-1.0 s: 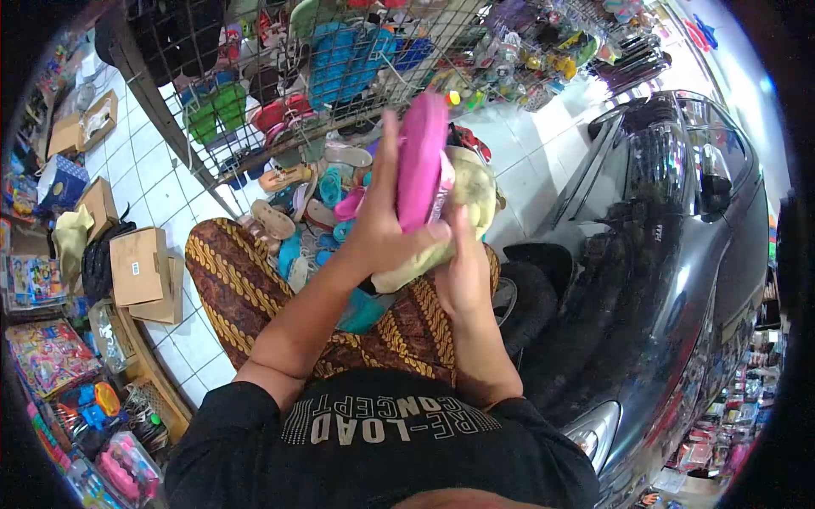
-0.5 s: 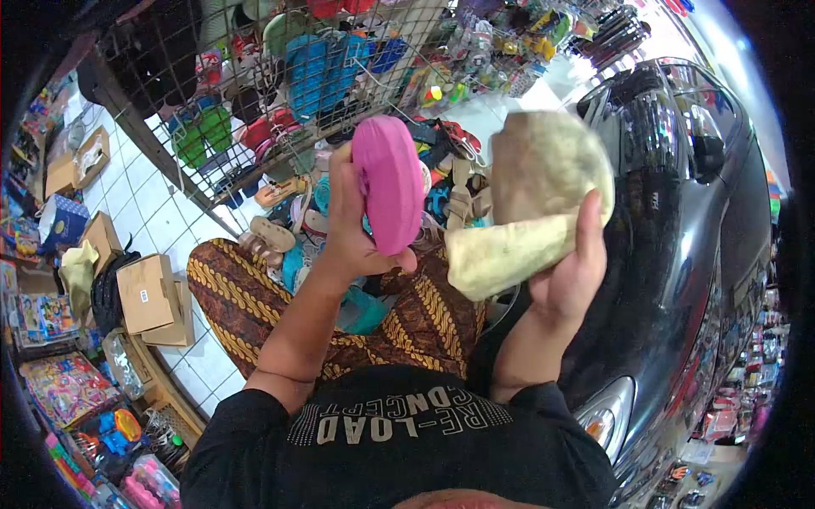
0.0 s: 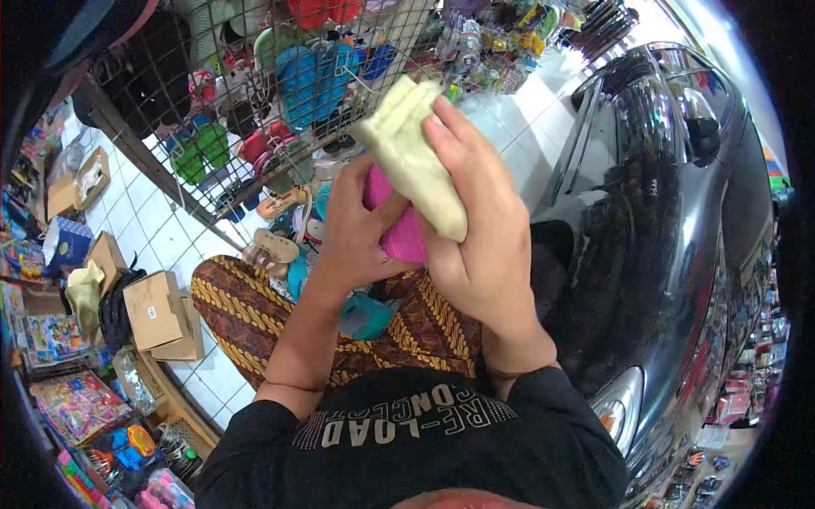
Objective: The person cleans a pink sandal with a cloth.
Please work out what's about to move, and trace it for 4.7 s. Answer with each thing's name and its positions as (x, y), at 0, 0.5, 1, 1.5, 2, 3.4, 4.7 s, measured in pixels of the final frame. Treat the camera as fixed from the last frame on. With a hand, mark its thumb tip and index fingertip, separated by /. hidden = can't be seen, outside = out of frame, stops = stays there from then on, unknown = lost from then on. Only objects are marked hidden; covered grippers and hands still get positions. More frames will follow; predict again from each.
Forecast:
pink sandal: (393, 214) (308, 142) (354, 167) (369, 205) (388, 185) (388, 211) (333, 219)
pale yellow cloth: (410, 153) (347, 251) (524, 145) (379, 138) (429, 131) (480, 173) (414, 228)
left hand: (432, 253)/(420, 170) (364, 181)/(287, 110) (376, 221)/(332, 125) (387, 243)/(371, 158) (392, 240)/(386, 152) (366, 184)/(376, 162) (282, 185)/(320, 165)
right hand: (440, 190)/(436, 116) (371, 279)/(350, 218) (543, 163)/(518, 96) (369, 162)/(381, 149) (459, 105)/(432, 105) (545, 141)/(480, 108) (416, 258)/(434, 196)

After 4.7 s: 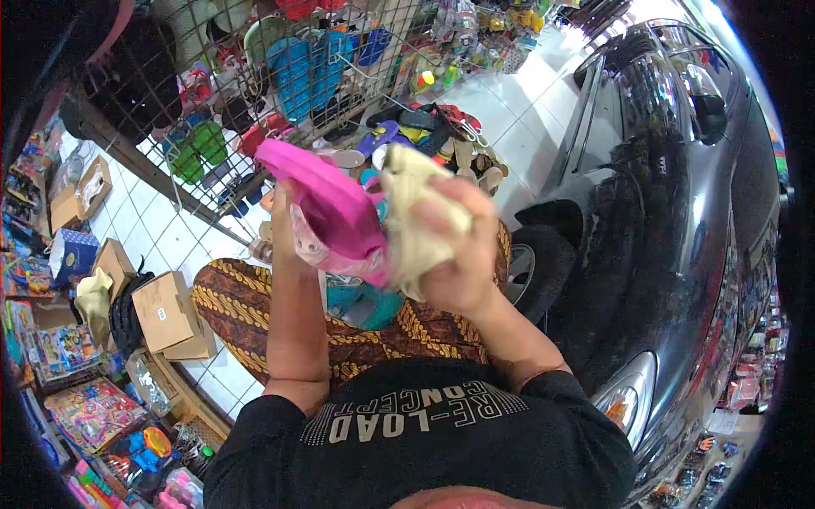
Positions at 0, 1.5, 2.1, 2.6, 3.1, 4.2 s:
pink sandal: (331, 210) (284, 140) (345, 166) (393, 191) (415, 187) (395, 174)
pale yellow cloth: (414, 216) (319, 203) (519, 174) (411, 141) (435, 133) (467, 166)
left hand: (275, 179)/(314, 155) (254, 169)/(297, 138) (345, 165)/(333, 135) (401, 197)/(370, 173) (409, 195)/(385, 173) (389, 182)/(383, 141)
right hand: (417, 248)/(433, 181) (332, 271)/(303, 246) (586, 137)/(538, 100) (406, 154)/(396, 122) (444, 128)/(427, 103) (494, 146)/(485, 105)

